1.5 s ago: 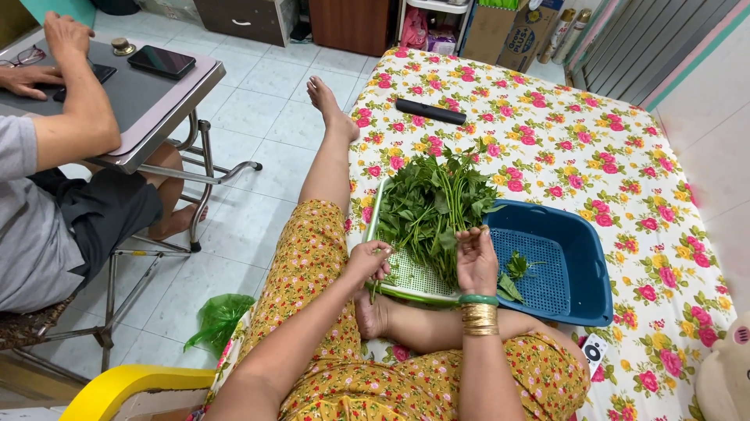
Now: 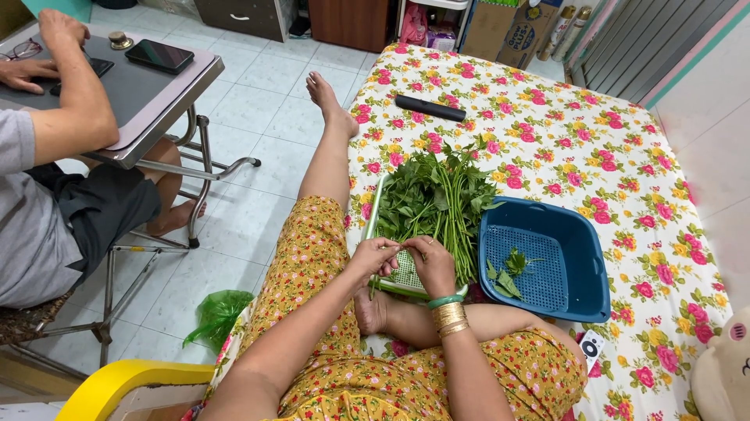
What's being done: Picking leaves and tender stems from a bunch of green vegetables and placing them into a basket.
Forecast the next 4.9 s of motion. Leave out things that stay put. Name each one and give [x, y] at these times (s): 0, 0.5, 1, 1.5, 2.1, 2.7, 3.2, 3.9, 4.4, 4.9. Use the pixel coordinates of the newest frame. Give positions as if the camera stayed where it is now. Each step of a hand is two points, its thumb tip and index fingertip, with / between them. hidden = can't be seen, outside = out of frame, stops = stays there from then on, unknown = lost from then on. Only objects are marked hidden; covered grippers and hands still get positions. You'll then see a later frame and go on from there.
thin green vegetable stem: [380, 267] [380, 265] [379, 264] [378, 266] [380, 265] [378, 267] [386, 259] [390, 252] stops
right hand: [409, 246]/[404, 247] [405, 246]/[400, 244] [403, 245]/[400, 238] [398, 244]/[398, 236] [442, 232]/[436, 229] [408, 247]/[403, 241] [400, 251]/[399, 250] [397, 247]/[398, 243] [402, 245]/[403, 239] [427, 237]/[428, 235]

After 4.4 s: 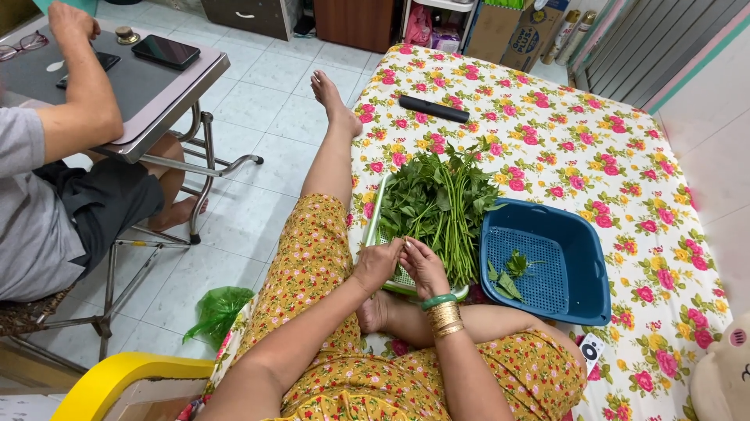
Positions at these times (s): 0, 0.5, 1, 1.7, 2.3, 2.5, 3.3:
thin green vegetable stem: [396, 254] [396, 249] [382, 263] [382, 265] [382, 265] [381, 264] [388, 258]
right hand: [405, 244]/[406, 239] [430, 237]/[431, 235] [431, 239]/[428, 231] [408, 251]/[405, 237] [406, 249]/[401, 245] [400, 249]/[401, 234] [403, 244]/[403, 235]

